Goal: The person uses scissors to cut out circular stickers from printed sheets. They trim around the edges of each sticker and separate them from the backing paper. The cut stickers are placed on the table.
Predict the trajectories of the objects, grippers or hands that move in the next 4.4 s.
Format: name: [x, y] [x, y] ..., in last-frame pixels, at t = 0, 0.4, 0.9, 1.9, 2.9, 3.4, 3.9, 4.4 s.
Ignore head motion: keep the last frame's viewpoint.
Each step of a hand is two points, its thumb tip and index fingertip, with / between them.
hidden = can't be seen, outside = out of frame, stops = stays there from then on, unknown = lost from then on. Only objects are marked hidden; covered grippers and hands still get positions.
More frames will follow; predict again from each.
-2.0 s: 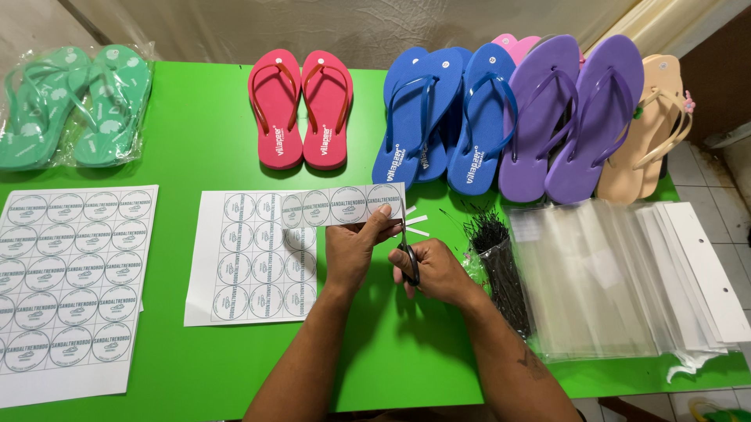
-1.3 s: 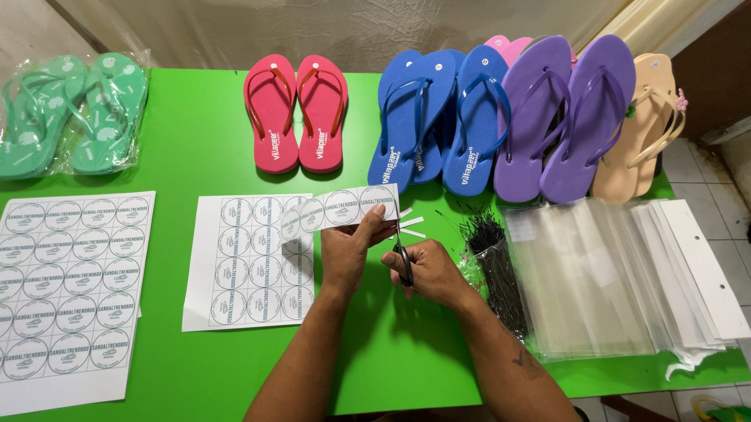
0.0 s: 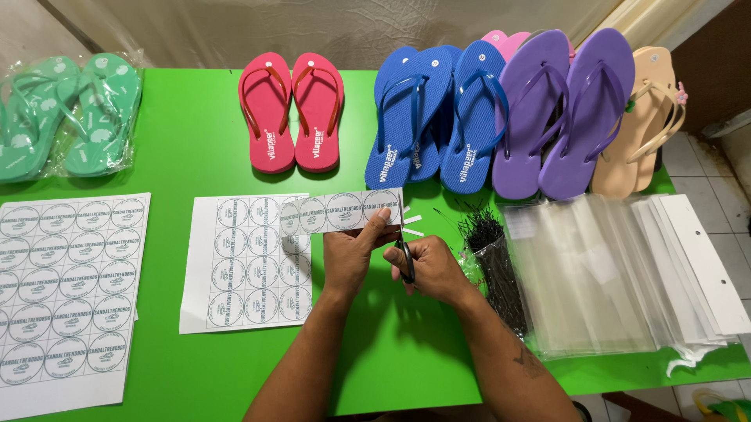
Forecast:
black-handled scissors: [404, 246] [403, 246] [403, 248] [412, 241] [451, 221] [481, 216] [472, 219] [442, 219]
strip of printed round stickers: [343, 211] [343, 211] [342, 212] [353, 215] [352, 214] [370, 209] [359, 207] [341, 200]
left hand: [383, 213]/[385, 210] [382, 212]/[384, 210] [383, 213]/[387, 211] [395, 221]/[396, 223] [394, 220]/[393, 217] [386, 214]/[387, 212] [383, 212]/[384, 211] [368, 205]/[371, 204]
right hand: [387, 253]/[402, 279] [387, 252]/[403, 279] [387, 253]/[401, 277] [396, 245]/[405, 272] [412, 224]/[414, 230] [445, 209]/[441, 213] [433, 213]/[431, 216] [433, 221]/[408, 240]

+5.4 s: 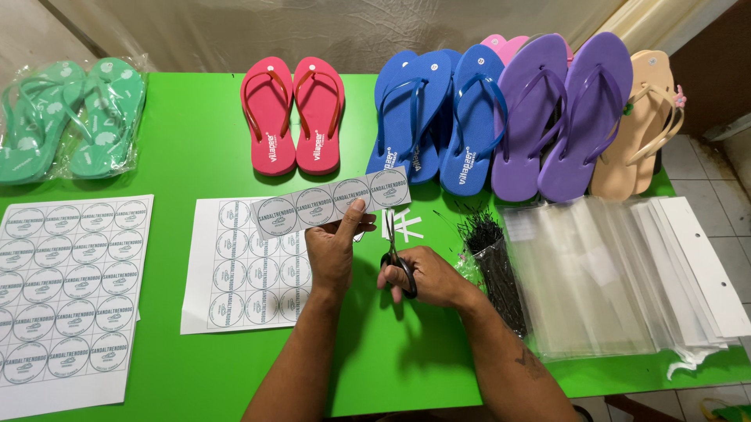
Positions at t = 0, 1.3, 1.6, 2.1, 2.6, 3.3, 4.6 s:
strip of printed round stickers: [333, 200] [355, 211] [356, 211] [354, 211] [352, 210] [350, 209] [354, 217]
left hand: [358, 204]/[362, 205] [381, 214]/[385, 215] stops

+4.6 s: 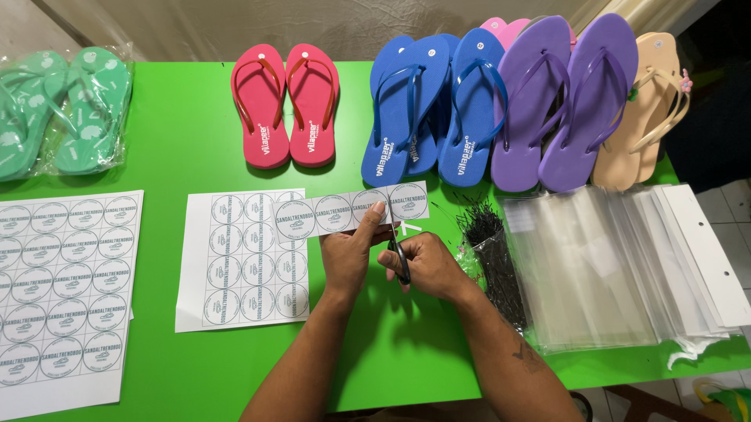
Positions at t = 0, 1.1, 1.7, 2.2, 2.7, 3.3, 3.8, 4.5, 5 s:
black-handled scissors: [394, 243] [394, 243] [399, 240] [399, 240] [398, 240] [397, 239] [396, 241] [410, 224] [422, 217]
strip of printed round stickers: [351, 210] [350, 211] [356, 216] [356, 218] [355, 216] [354, 217] [338, 220] [277, 193] [331, 227]
single square-cut sticker: hidden hidden hidden hidden hidden hidden [409, 208] [345, 193] [357, 210]
left hand: [377, 207]/[380, 205] [375, 206]/[381, 204] [383, 211]/[386, 210] [383, 211]/[386, 210] [383, 210]/[385, 210] [383, 210]/[385, 210] [385, 214]/[385, 210] [329, 197]/[327, 203] [337, 208]/[332, 204]
right hand: [381, 256]/[395, 278] [380, 257]/[396, 278] [384, 253]/[397, 274] [383, 253]/[397, 274] [381, 251]/[396, 274] [381, 252]/[397, 275] [378, 252]/[397, 275] [393, 235]/[395, 259] [406, 219]/[396, 238]

